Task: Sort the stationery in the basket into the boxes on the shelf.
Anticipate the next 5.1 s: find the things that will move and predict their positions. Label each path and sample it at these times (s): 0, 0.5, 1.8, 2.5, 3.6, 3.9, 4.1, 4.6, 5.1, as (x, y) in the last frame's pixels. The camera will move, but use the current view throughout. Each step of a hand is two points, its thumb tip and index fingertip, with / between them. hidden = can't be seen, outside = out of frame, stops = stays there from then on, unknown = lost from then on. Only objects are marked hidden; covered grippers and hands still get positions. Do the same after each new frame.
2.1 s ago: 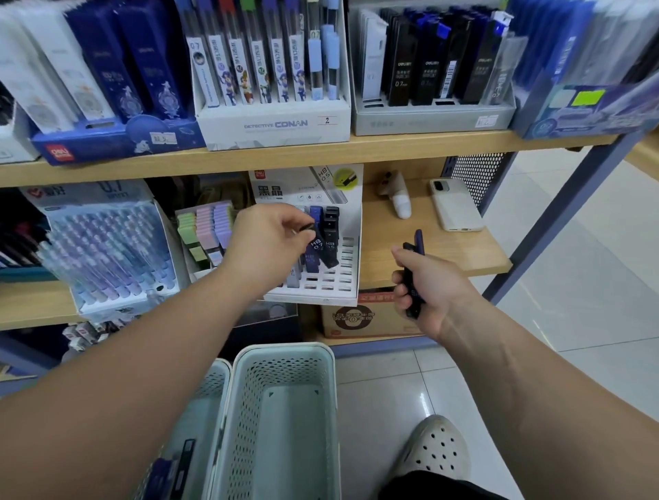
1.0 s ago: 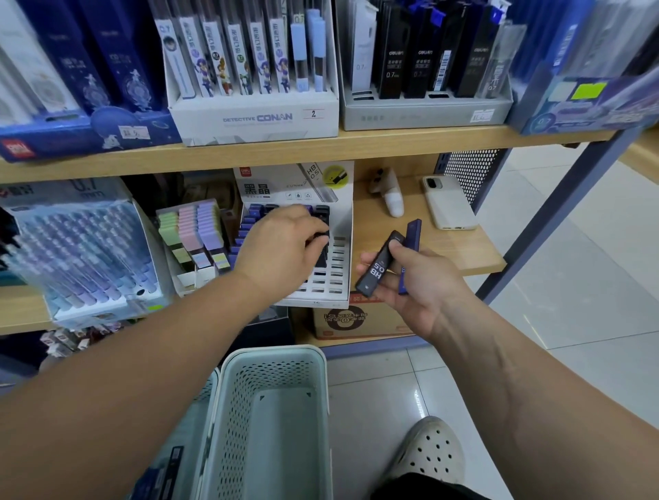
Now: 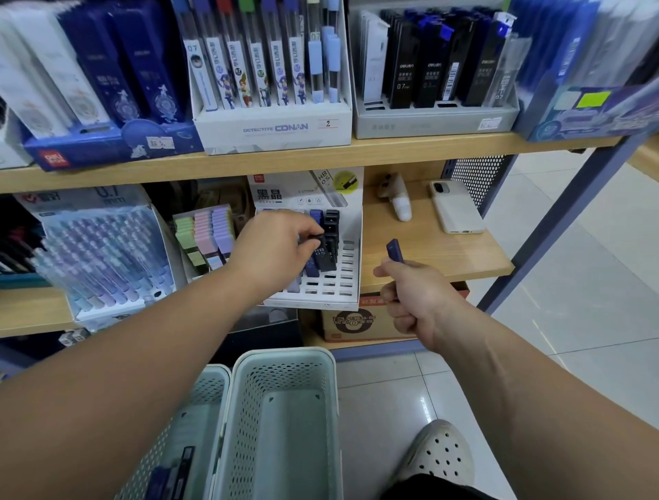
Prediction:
blue pencil lead case: (396, 258) (397, 265) (349, 266) (320, 262) (321, 255) stops
white slotted display box of lead cases: (309, 244) (309, 244) (309, 244) (309, 244) (317, 239) (319, 232) (339, 263) stops
left hand: (315, 237)/(320, 227) (327, 241)/(333, 233) (271, 266)/(267, 233) (278, 281)/(268, 230) (291, 294)/(273, 229) (271, 304)/(252, 236) (176, 356)/(174, 331) outside outside
right hand: (384, 261)/(374, 273) (390, 250)/(383, 266) (352, 259)/(356, 242) (320, 252)/(315, 241) (347, 284)/(355, 268) (328, 280)/(342, 274) (258, 335)/(272, 328) (199, 440)/(227, 428) (215, 442)/(232, 425)

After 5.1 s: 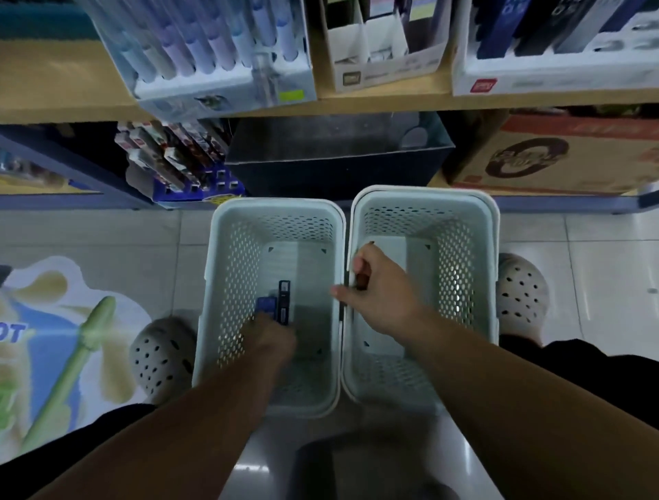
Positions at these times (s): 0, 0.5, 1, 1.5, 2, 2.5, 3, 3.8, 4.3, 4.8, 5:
black pencil lead case: (283, 302) (288, 296) (304, 288) (314, 284) (319, 285) (320, 286) (321, 288) (316, 281) (308, 283) hidden hidden
blue pencil lead case: (266, 307) (282, 303) (287, 292) (301, 291) (305, 291) (307, 292) (312, 291) (297, 306) (268, 306) (309, 387) hidden
left hand: (287, 325)/(270, 320) (303, 313)/(272, 302) (314, 304)/(283, 296) (322, 300)/(294, 291) (318, 302)/(303, 294) (306, 301)/(302, 293) (306, 300)/(306, 291) (316, 303)/(313, 296) (317, 297)/(314, 284) (487, 292)/(513, 239) (563, 203)/(586, 192)
right hand: (334, 288)/(359, 275) (331, 286)/(359, 277) (332, 286)/(360, 279) (332, 287)/(361, 278) (333, 287)/(361, 280) (332, 285)/(360, 281) (332, 285)/(360, 282) (333, 287)/(360, 284) (327, 239)/(339, 249) (606, 44)/(586, 73) outside

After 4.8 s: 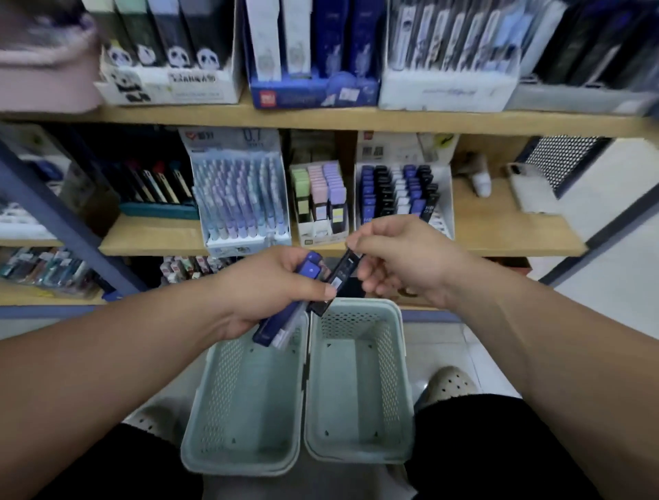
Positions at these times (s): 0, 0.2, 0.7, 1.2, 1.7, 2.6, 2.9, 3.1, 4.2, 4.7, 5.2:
black pencil lead case: (336, 281) (362, 269) (451, 216) (436, 210) (435, 211) hidden hidden hidden hidden hidden (432, 205)
translucent white pencil lead case: (289, 329) (317, 317) (339, 260) (339, 270) (337, 265) (358, 259) (374, 235) (383, 217) (386, 227) (417, 210) (449, 205)
blue pencil lead case: (287, 301) (306, 296) (327, 252) (330, 260) (326, 260) (340, 259) (340, 264) (334, 260) (334, 252) (340, 261) (339, 258)
blue pencil lead case: hidden hidden hidden hidden hidden hidden hidden hidden (328, 239) (329, 248) (330, 257)
left hand: (333, 297)/(337, 284) (348, 276)/(345, 271) (353, 221)/(351, 232) (351, 243)/(364, 246) (344, 242)/(351, 244) (374, 226)/(373, 234) (372, 226)/(376, 244) (367, 228)/(366, 239) (363, 225)/(360, 231) (354, 247)/(369, 249) (352, 239)/(361, 249)
right hand: (350, 245)/(349, 250) (369, 229)/(375, 235) (462, 207)/(466, 203) (450, 198)/(436, 195) (447, 196)/(432, 193) (369, 219)/(372, 230) (387, 207)/(384, 208) (403, 194)/(399, 192) (412, 244)/(387, 214) (417, 225)/(413, 186) (455, 189)/(460, 180)

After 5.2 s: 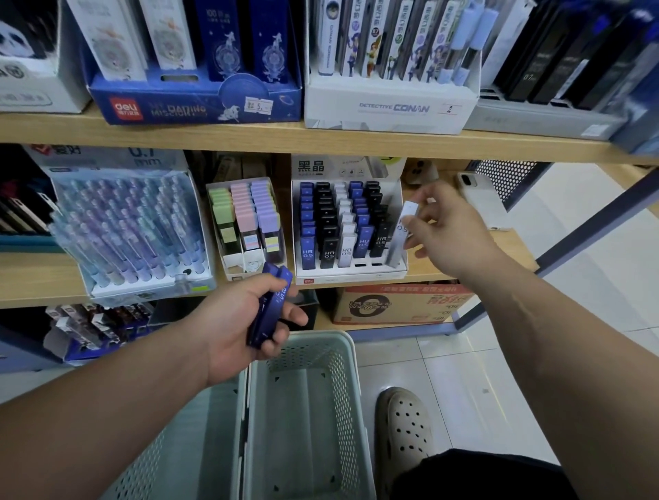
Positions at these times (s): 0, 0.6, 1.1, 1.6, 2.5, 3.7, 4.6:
translucent white pencil lead case: (402, 234) (406, 231) (401, 223) (403, 234) (394, 198) (388, 200) hidden
blue pencil lead case: (272, 307) (276, 296) (280, 288) (288, 291) (294, 290) (309, 286) (366, 248)
blue pencil lead case: (259, 307) (259, 297) (264, 291) (272, 294) (277, 295) (287, 295) (285, 301)
left hand: (287, 283)/(299, 292) (282, 277)/(302, 281) (285, 271)/(301, 272) (291, 273)/(310, 274) (298, 273)/(316, 275) (313, 266)/(329, 265) (292, 269)/(323, 286)
right hand: (407, 214)/(413, 205) (419, 217)/(421, 209) (412, 203)/(409, 197) (412, 211)/(413, 210) (407, 191)/(406, 181) (402, 189)/(396, 190) (382, 224)/(378, 221)

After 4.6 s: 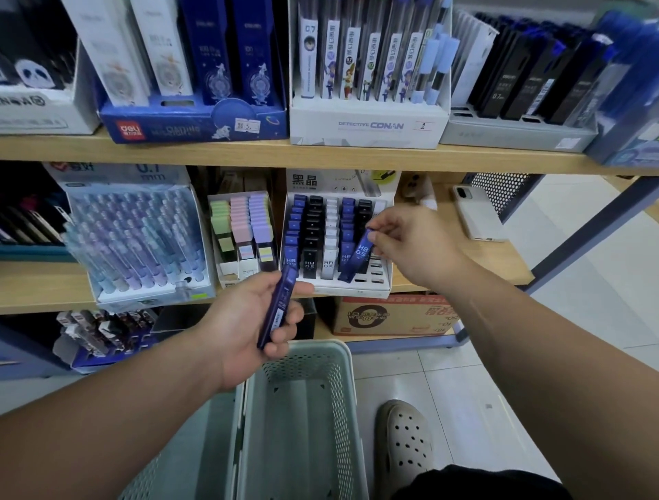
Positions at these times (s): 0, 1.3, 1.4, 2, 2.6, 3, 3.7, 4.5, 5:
blue pencil lead case: (356, 257) hidden hidden (344, 263) stops
blue pencil lead case: (277, 306) (338, 275) (349, 267) (392, 210) (395, 236) (403, 244) (389, 218) (380, 221) (362, 222)
left hand: (284, 276)/(314, 293) (331, 269)/(343, 261) (335, 269)/(344, 254) (321, 292)/(309, 226) (339, 278)/(344, 237) (343, 292)/(348, 238) (338, 294)/(344, 239) (338, 300)/(344, 238) (224, 267)/(211, 251)
right hand: (372, 234)/(368, 231) (341, 254)/(341, 244) (360, 243)/(361, 232) (402, 195)/(396, 189) (410, 210)/(404, 209) (417, 240)/(414, 230) (398, 205)/(391, 198) (388, 215)/(377, 203) (355, 236)/(362, 235)

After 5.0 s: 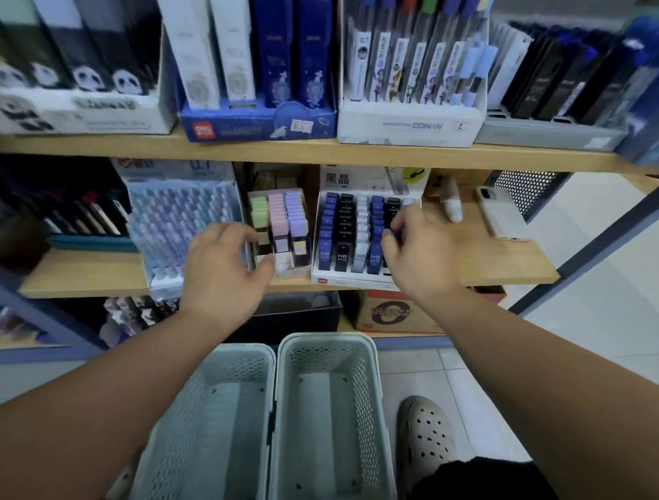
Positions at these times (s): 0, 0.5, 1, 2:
blue pencil lead case: (398, 216) (378, 214) stops
light blue mechanical pencil display box: (183, 227) (192, 226) (209, 219) (209, 218)
left hand: (268, 257)/(255, 242) (178, 290)/(169, 268) (194, 272)/(185, 249) (206, 296)/(180, 264)
right hand: (388, 230)/(395, 230) (295, 286)/(287, 263) (310, 284)/(297, 271) (376, 259)/(416, 242)

